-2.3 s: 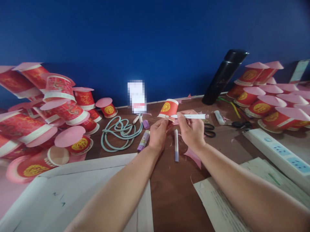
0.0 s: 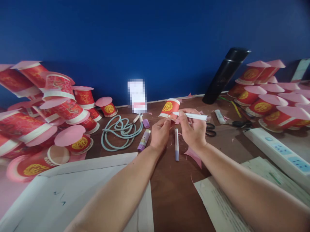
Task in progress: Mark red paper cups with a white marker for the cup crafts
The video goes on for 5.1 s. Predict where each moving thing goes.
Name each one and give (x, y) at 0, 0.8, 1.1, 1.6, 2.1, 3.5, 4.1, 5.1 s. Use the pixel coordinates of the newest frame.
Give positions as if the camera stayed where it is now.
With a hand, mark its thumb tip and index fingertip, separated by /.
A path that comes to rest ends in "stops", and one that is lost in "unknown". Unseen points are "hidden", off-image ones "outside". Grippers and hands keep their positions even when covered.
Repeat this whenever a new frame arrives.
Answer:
left hand: (170, 118)/(174, 120) (173, 119)/(177, 124) (172, 119)/(177, 124) (171, 119)/(176, 122) (172, 119)/(175, 125) (169, 118)/(173, 125) (171, 118)/(176, 123) (164, 117)/(166, 117)

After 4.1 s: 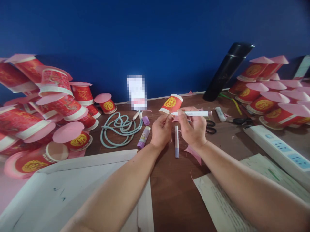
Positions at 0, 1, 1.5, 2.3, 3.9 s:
red paper cup with gold emblem: (171, 104) (167, 107) (171, 104) (169, 102) (165, 103)
white marker: (191, 113) (189, 117) (188, 114) (191, 114) (186, 119)
left hand: (172, 115)/(176, 120) (164, 114)/(166, 114) (163, 112)/(164, 110) (169, 112)/(172, 112) (167, 111)/(170, 113)
right hand: (180, 112)/(180, 112) (180, 112)/(177, 107) (180, 109)/(178, 108) (184, 108)/(184, 103) (175, 118)/(173, 111)

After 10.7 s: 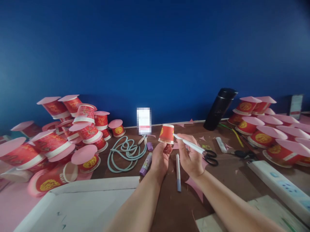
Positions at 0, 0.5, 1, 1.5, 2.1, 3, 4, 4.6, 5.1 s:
red paper cup with gold emblem: (167, 134) (165, 133) (171, 134) (176, 137) (164, 133) stops
white marker: (190, 144) (186, 141) (188, 137) (188, 139) (185, 144) (180, 144) stops
left hand: (165, 141)/(166, 140) (166, 141)/(167, 142) (168, 143)/(168, 143) (179, 147)/(179, 145) (166, 141)/(166, 143) stops
right hand: (179, 141)/(177, 135) (177, 140)/(176, 134) (184, 134)/(182, 129) (185, 132)/(177, 134) (178, 139)/(174, 134) (171, 143)/(171, 142) stops

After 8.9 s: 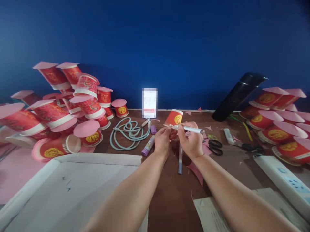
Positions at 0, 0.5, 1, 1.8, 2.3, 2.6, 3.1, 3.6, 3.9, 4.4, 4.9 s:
white marker: (188, 129) (188, 129) (188, 130) (188, 130) (190, 129) (191, 129) (190, 129) (190, 129) (190, 129) (194, 125) (193, 126)
right hand: (180, 127)/(180, 127) (180, 127)/(180, 127) (179, 127)/(180, 129) (179, 128)/(180, 129) (180, 126)/(182, 127) (181, 126)/(182, 128) (181, 126)/(182, 128) (180, 126)/(182, 129) (181, 127)/(182, 130) (188, 121)/(189, 116) (186, 120)/(186, 118)

